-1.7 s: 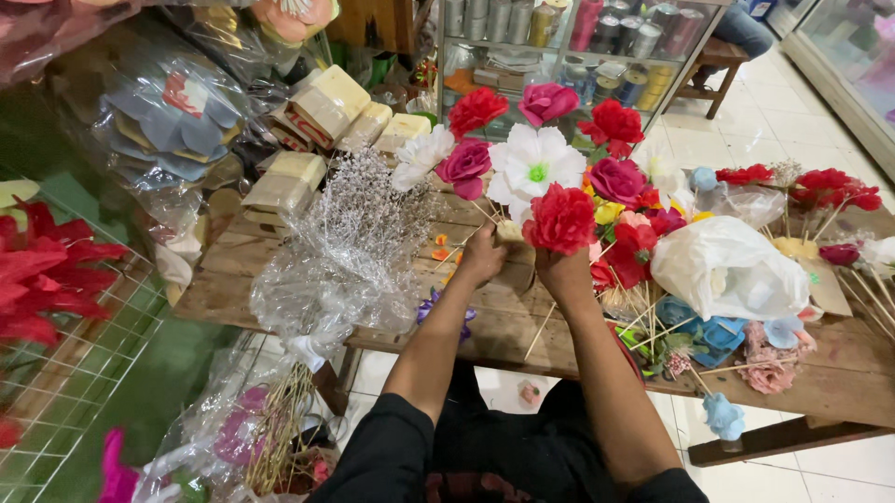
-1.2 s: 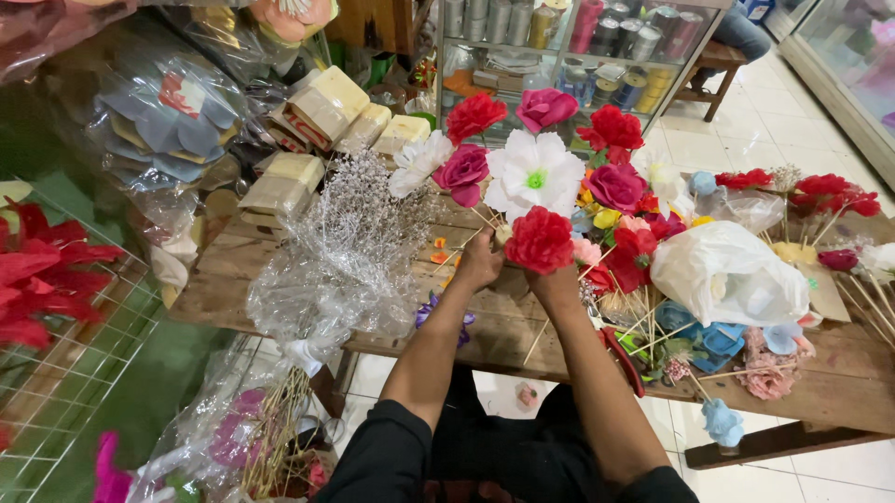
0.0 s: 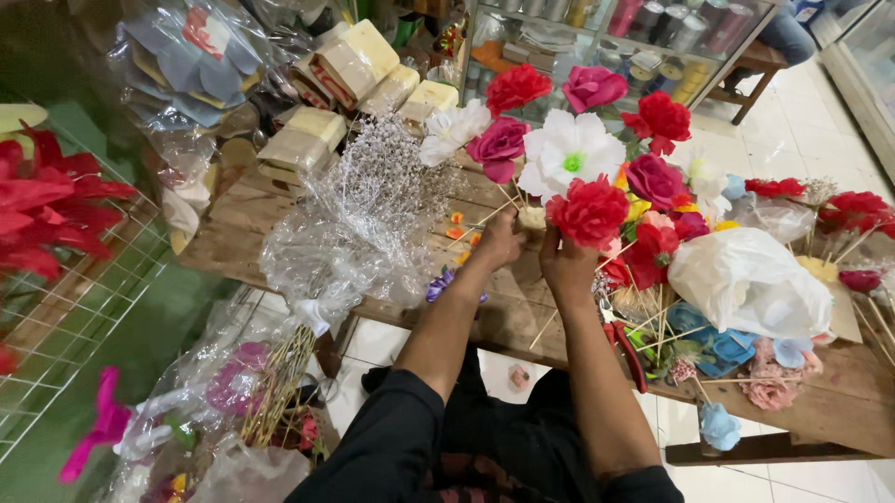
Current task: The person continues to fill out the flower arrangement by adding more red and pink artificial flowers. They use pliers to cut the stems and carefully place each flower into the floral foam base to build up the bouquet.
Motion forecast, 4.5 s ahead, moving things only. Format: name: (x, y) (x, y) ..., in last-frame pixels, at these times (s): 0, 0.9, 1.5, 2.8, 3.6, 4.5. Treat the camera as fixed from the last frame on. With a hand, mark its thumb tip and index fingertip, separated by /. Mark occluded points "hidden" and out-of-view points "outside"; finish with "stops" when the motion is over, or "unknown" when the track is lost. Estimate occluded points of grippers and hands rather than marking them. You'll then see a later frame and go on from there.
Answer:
red carnation on a stick: (589, 212) (554, 233) (550, 232) (559, 235) stops
left hand: (530, 241)/(533, 216) (538, 230)/(541, 209) (555, 227)/(552, 204) (548, 243)/(541, 209) (540, 247)/(540, 216) (557, 240)/(537, 230)
right hand: (558, 219)/(557, 226) (538, 234)/(548, 232) (526, 226)/(556, 220) (659, 208)/(611, 199) (602, 200)/(597, 190) (548, 330)/(551, 322)

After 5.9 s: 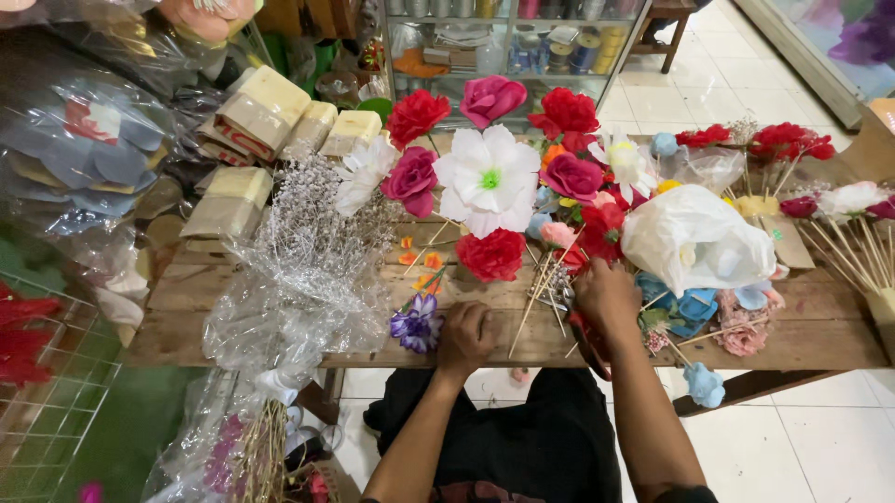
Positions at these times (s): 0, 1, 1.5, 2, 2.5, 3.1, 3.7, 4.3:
pink carnation on a stick: (601, 201) (601, 201) (609, 199) (655, 239) (547, 301) (412, 360) (480, 398) (496, 405)
red-handled pliers: (580, 328) (580, 328) (580, 328) (580, 328) (580, 328) (590, 321) (583, 356) (571, 354)
left hand: (493, 319)/(495, 314) (493, 322)/(491, 318) (493, 319)/(488, 328) (495, 316)/(490, 325) (508, 332)/(504, 312) (483, 344)/(480, 339) (530, 347)/(526, 337) (547, 354)/(540, 350)
right hand: (582, 279)/(593, 274) (555, 260)/(557, 252) (592, 246)/(598, 238) (577, 293)/(599, 278) (534, 334)/(528, 322) (574, 346)/(596, 338) (557, 370)/(552, 355) (554, 366)/(552, 364)

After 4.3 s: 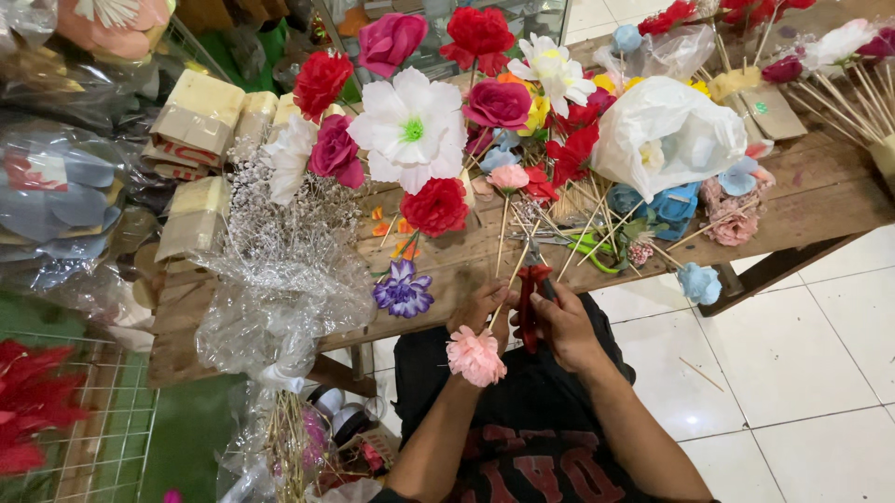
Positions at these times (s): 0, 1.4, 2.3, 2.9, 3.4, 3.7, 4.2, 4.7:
flower arrangement in foam base: (415, 134) (411, 132) (392, 111) (395, 107) (401, 108) (403, 105) (405, 107) (412, 115)
pink carnation on a stick: (475, 356) (593, 198) (473, 130) (456, 136) (462, 148) (466, 154) (476, 149) (508, 146)
red-handled pliers: (533, 292) (564, 284) stops
left hand: (521, 296)/(514, 293) (412, 180)/(432, 175) (441, 172)/(433, 167) (445, 185)/(442, 176) (437, 191)/(437, 188) (439, 187)/(442, 184) (440, 194)/(439, 178) (444, 196)/(438, 170)
right hand: (532, 305)/(530, 304) (519, 221)/(511, 220) (456, 168)/(450, 168) (444, 168)/(445, 170) (449, 175)/(449, 174) (451, 174)/(449, 174) (455, 175)/(453, 173) (477, 190)/(473, 177)

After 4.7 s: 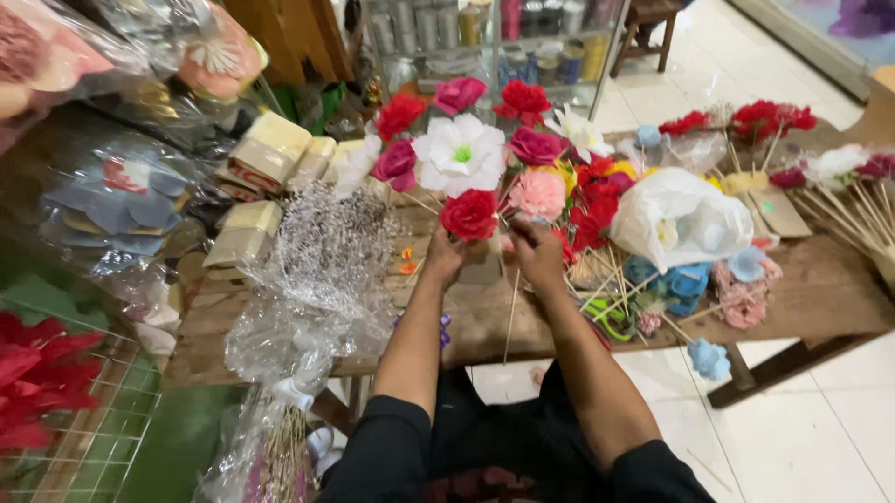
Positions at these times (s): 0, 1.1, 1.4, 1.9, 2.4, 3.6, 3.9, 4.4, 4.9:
flower arrangement in foam base: (464, 163) (480, 179) stops
pink carnation on a stick: hidden (562, 261) (495, 343) (386, 383) (456, 423) (486, 440) (476, 441) (450, 414) (529, 364)
red-handled pliers: (598, 333) (598, 333) (598, 333) (558, 309) (531, 357) (525, 352) (514, 356) (551, 317) (565, 316)
left hand: (479, 237)/(477, 214) (492, 267)/(471, 252) (511, 370)/(511, 382) (467, 344)/(465, 342) (505, 345)/(504, 346) (518, 364)/(519, 360) (503, 367)/(509, 366) (474, 343)/(475, 344) (506, 351)/(505, 346)
right hand: (511, 236)/(509, 224) (544, 395)/(540, 398) (555, 390)/(544, 383) (563, 347)/(582, 335) (531, 403)/(533, 396) (516, 376)/(524, 388) (502, 390)/(513, 398) (547, 350)/(565, 343) (515, 346)/(516, 346)

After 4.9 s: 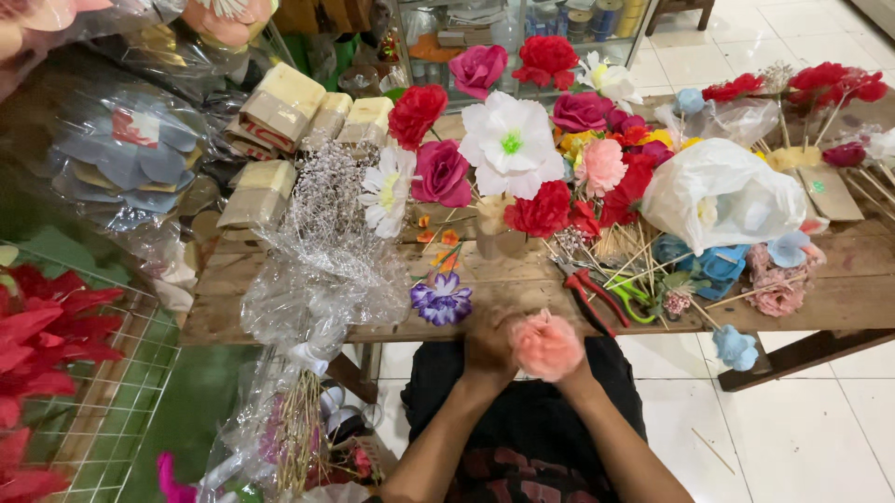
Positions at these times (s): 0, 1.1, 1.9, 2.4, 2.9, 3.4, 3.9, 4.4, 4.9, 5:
flower arrangement in foam base: (508, 149) (506, 122) (492, 111) (488, 114) (489, 112) (489, 136) (495, 136) (498, 144) (492, 155) (488, 161)
pink carnation on a stick: (545, 345) (493, 202) (461, 169) (450, 176) (409, 207) (355, 251) stops
left hand: (523, 331)/(522, 326) (520, 207)/(496, 205) (492, 214)/(491, 206) (496, 214)/(489, 208) (494, 205)/(489, 210) (481, 198)/(483, 203) (493, 213)/(484, 209) (484, 213)/(482, 211) (464, 214)/(456, 208) (444, 201)/(422, 180)
right hand: (532, 326)/(533, 326) (526, 194)/(515, 194) (499, 199)/(497, 197) (495, 207)/(489, 193) (483, 207)/(483, 199) (506, 209)/(520, 199) (516, 195)/(519, 202) (519, 204)/(515, 198) (531, 194)/(532, 179) (521, 193)/(519, 176)

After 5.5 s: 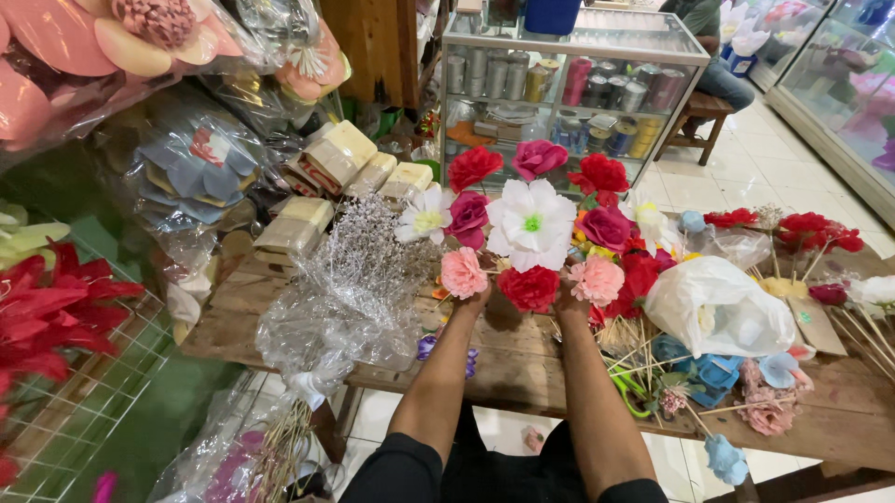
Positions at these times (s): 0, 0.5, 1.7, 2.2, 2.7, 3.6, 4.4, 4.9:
flower arrangement in foam base: (530, 226) (530, 225) (552, 222) (538, 228) (528, 231) (532, 226) stops
left hand: (463, 249)/(440, 260) (515, 260)/(508, 244) (522, 282)/(509, 283) (507, 277)/(506, 270) (505, 265)/(511, 249) (498, 276)/(497, 252) (516, 280)/(505, 249) (518, 284)/(500, 252)
right hand: (556, 256)/(558, 237) (541, 272)/(542, 248) (539, 286)/(536, 291) (538, 285)/(544, 283) (565, 277)/(576, 261) (551, 269)/(556, 260) (542, 281)/(556, 272) (546, 279)/(553, 275)

